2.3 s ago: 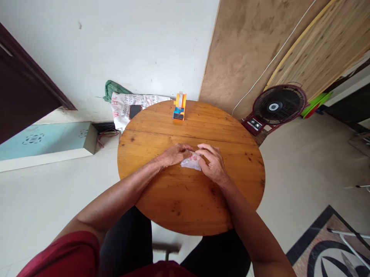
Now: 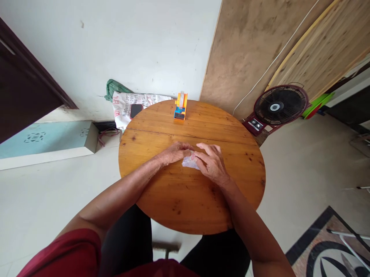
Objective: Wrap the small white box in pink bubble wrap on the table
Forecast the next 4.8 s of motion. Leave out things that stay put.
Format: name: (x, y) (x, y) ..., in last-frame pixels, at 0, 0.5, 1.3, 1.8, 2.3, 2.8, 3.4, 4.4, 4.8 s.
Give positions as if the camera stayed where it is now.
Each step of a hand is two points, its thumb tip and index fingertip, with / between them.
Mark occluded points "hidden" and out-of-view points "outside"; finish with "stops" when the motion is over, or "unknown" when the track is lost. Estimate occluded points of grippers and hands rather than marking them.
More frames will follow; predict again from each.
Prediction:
right hand: (197, 158)/(192, 155) (196, 159)/(191, 155) (198, 158)/(194, 153) (199, 157)/(194, 156) (200, 157)/(197, 155) (201, 157)/(196, 154) (198, 159)/(194, 157) (194, 166)/(192, 146) (194, 167)/(192, 148)

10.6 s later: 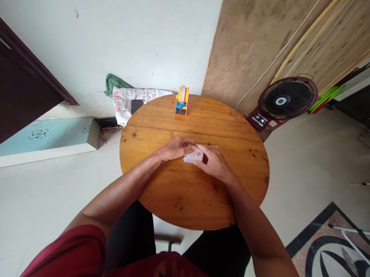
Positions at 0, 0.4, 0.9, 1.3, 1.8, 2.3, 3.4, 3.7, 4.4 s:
pink bubble wrap sheet: (194, 155) (194, 155) (195, 158) (197, 159) (195, 163) (191, 158) (196, 153) (198, 153) (199, 148)
small white box with red logo: (196, 154) (196, 154) (197, 157) (197, 162) (192, 172) hidden hidden (198, 163) (195, 157)
left hand: (193, 151)/(195, 148) (193, 151)/(196, 149) (195, 152)/(197, 150) (198, 158)/(199, 149) (200, 158)/(202, 157) (193, 144)/(191, 146) (198, 149)/(200, 146) (197, 150)/(201, 143) (190, 143)/(189, 145)
right hand: (196, 161)/(194, 146) (197, 159)/(195, 146) (203, 151)/(198, 153) (207, 147)/(203, 150) (214, 141)/(210, 144) (207, 145)/(204, 143) (202, 147)/(200, 149) (207, 145)/(207, 149) (212, 140)/(214, 144)

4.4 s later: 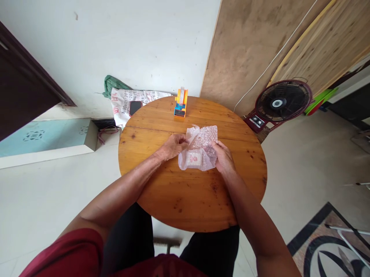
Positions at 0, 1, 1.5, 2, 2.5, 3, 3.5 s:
pink bubble wrap sheet: (198, 149) (198, 145) (197, 146) (196, 149) (194, 156) (190, 153) (192, 157)
small white box with red logo: (194, 158) (197, 154) (237, 150) stops
left hand: (189, 145)/(188, 146) (182, 135)/(182, 125) (190, 141)/(188, 147) (194, 141)/(182, 151) (190, 168)/(186, 174) (190, 177)/(195, 176) (190, 188)/(203, 187)
right hand: (211, 141)/(212, 146) (219, 138)/(217, 142) (219, 141)/(222, 134) (214, 146)/(216, 134) (216, 148)/(218, 136) (219, 146)/(221, 135) (222, 142)/(221, 138)

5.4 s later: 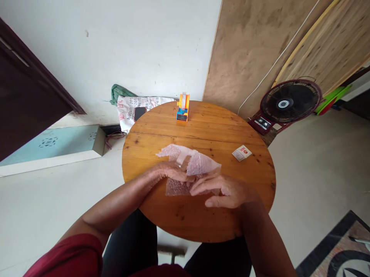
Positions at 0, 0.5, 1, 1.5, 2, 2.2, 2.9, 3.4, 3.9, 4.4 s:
pink bubble wrap sheet: (188, 167) (187, 159) (191, 158) (191, 160) (189, 159) (189, 158) (190, 159) (191, 161) stops
left hand: (194, 182)/(191, 183) (201, 173)/(208, 148) (196, 155)/(200, 148) (201, 170)/(201, 151) (201, 171)/(201, 150) (200, 170)/(200, 148) (198, 163)/(198, 152) (201, 154)/(198, 142) (203, 160)/(201, 143) (204, 161)/(202, 143)
right hand: (204, 204)/(190, 197) (209, 158)/(199, 152) (208, 154)/(205, 152) (210, 153)/(211, 151) (205, 160)/(203, 159) (201, 156)/(199, 152) (204, 144)/(201, 141) (203, 144)/(200, 139) (202, 143)/(197, 135) (205, 142)/(206, 135)

